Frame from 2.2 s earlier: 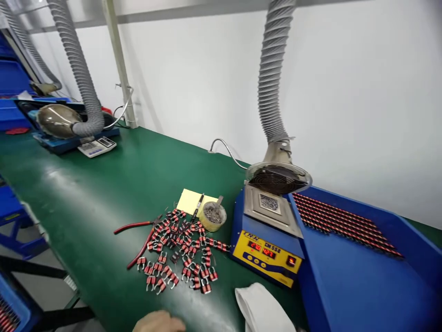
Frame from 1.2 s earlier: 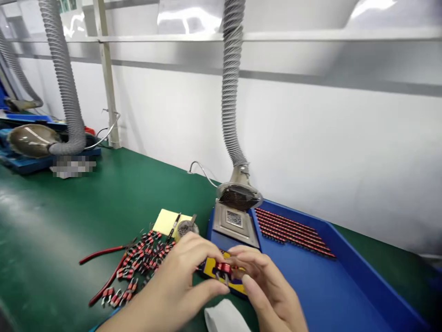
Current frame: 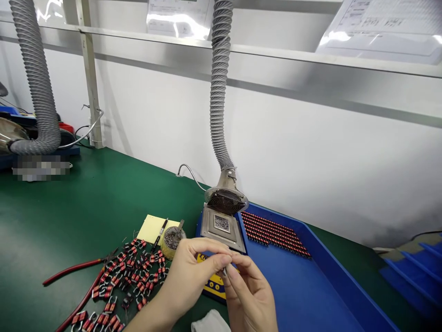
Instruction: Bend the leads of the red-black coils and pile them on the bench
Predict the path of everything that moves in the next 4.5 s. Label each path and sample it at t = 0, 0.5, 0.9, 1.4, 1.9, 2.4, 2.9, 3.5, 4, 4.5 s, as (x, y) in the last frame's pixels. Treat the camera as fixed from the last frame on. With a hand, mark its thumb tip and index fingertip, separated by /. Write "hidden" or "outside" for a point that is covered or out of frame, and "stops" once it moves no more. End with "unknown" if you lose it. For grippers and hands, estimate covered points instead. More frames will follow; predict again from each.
pair of red-black coils: (225, 270) (226, 258) (235, 292) (229, 293) (230, 295) (222, 280) (219, 286) (210, 276) (210, 276) (214, 289)
left hand: (233, 252)/(234, 255) (229, 256)/(221, 225) (252, 302)/(232, 238) (249, 312)/(245, 252) (251, 312)/(251, 263) (251, 279)/(245, 273) (247, 282)/(242, 300) (233, 268)/(235, 286) (231, 264)/(235, 284) (235, 272)/(242, 286)
right hand: (228, 264)/(229, 260) (236, 264)/(236, 255) (260, 280)/(242, 259) (274, 271)/(259, 274) (247, 275)/(243, 288) (246, 269)/(240, 285) (237, 264)/(231, 278) (235, 270)/(234, 277) (245, 287)/(242, 283) (247, 279)/(241, 286)

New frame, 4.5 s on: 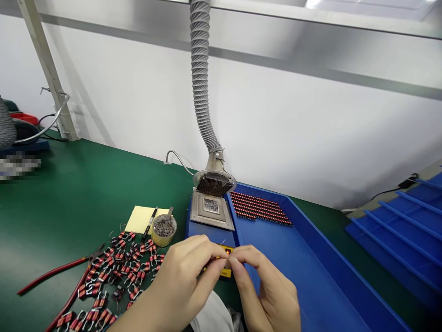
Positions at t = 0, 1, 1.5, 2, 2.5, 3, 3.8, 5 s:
pair of red-black coils: (206, 267) (203, 265) hidden hidden hidden hidden (205, 270) (202, 255)
left hand: (221, 255)/(229, 267) (218, 252)/(227, 267) (220, 255)/(230, 270) (218, 256)/(228, 271) (222, 260)/(230, 272) (222, 260)/(230, 271) (224, 261)/(233, 280) (216, 239)/(213, 245)
right hand: (234, 260)/(227, 267) (229, 261)/(223, 257) (238, 258)/(235, 263) (240, 260)/(235, 272) (242, 259)/(237, 283) (246, 255)/(239, 287) (231, 268)/(232, 269) (207, 245)/(206, 245)

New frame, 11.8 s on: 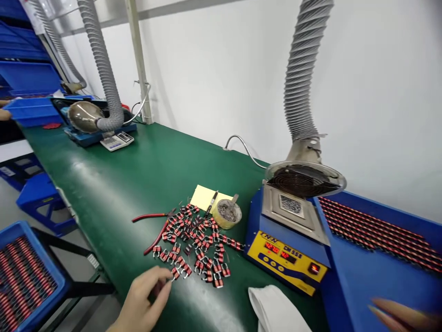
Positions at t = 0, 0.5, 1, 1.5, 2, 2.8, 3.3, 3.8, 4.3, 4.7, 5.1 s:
pair of red-black coils: (173, 274) (212, 273) (290, 272) (358, 281) (359, 267) (351, 291) (348, 292) (341, 278) (313, 264) (309, 261) (306, 258)
left hand: (169, 280)/(174, 282) (169, 287)/(178, 274) (283, 287)/(289, 279) (407, 277)/(383, 273) (400, 277)/(360, 226) outside/(372, 258) outside/(377, 268) (391, 314)/(388, 276) (360, 280)/(359, 293) (361, 274)/(357, 291) (356, 268)/(354, 286)

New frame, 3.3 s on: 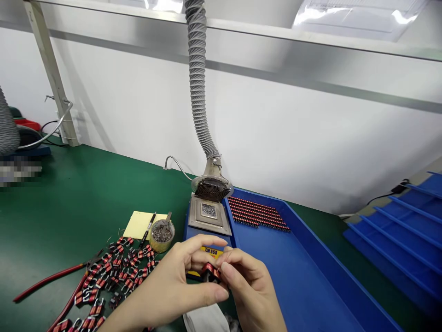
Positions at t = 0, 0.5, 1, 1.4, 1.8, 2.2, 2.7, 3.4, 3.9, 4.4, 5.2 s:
pair of red-black coils: (211, 271) (209, 263) (196, 259) (194, 258) (191, 256) hidden hidden hidden (199, 267) (199, 268) (200, 270)
left hand: (228, 295)/(226, 245) (225, 275)/(227, 249) (217, 258)/(217, 269) (215, 254)/(215, 268) (213, 251)/(213, 265) (216, 262)/(221, 277) (215, 262)/(223, 276) (216, 267)/(223, 282) (219, 260)/(220, 279) (220, 264)/(220, 283) (216, 263)/(225, 276)
right hand: (221, 261)/(216, 271) (227, 254)/(222, 274) (218, 257)/(216, 264) (218, 258)/(217, 264) (214, 274)/(209, 281) (226, 265)/(217, 273) (226, 269)/(219, 269) (231, 259)/(227, 288) (226, 266)/(222, 263) (223, 269)/(221, 268) (226, 265)/(219, 272)

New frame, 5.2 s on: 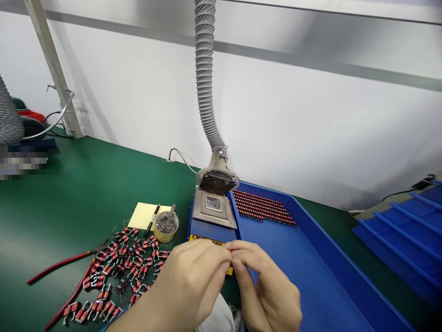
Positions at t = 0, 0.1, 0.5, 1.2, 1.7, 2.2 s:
pair of red-black coils: (206, 264) (206, 265) (207, 266) (207, 267) (207, 267) (214, 243)
left hand: (223, 258)/(233, 271) (224, 261)/(231, 274) (224, 257)/(232, 274) (224, 263)/(233, 277) (229, 261)/(230, 282) (227, 253)/(221, 217)
right hand: (233, 260)/(227, 267) (238, 252)/(235, 281) (234, 262)/(227, 264) (237, 252)/(234, 281) (246, 259)/(241, 272) (225, 243)/(221, 234)

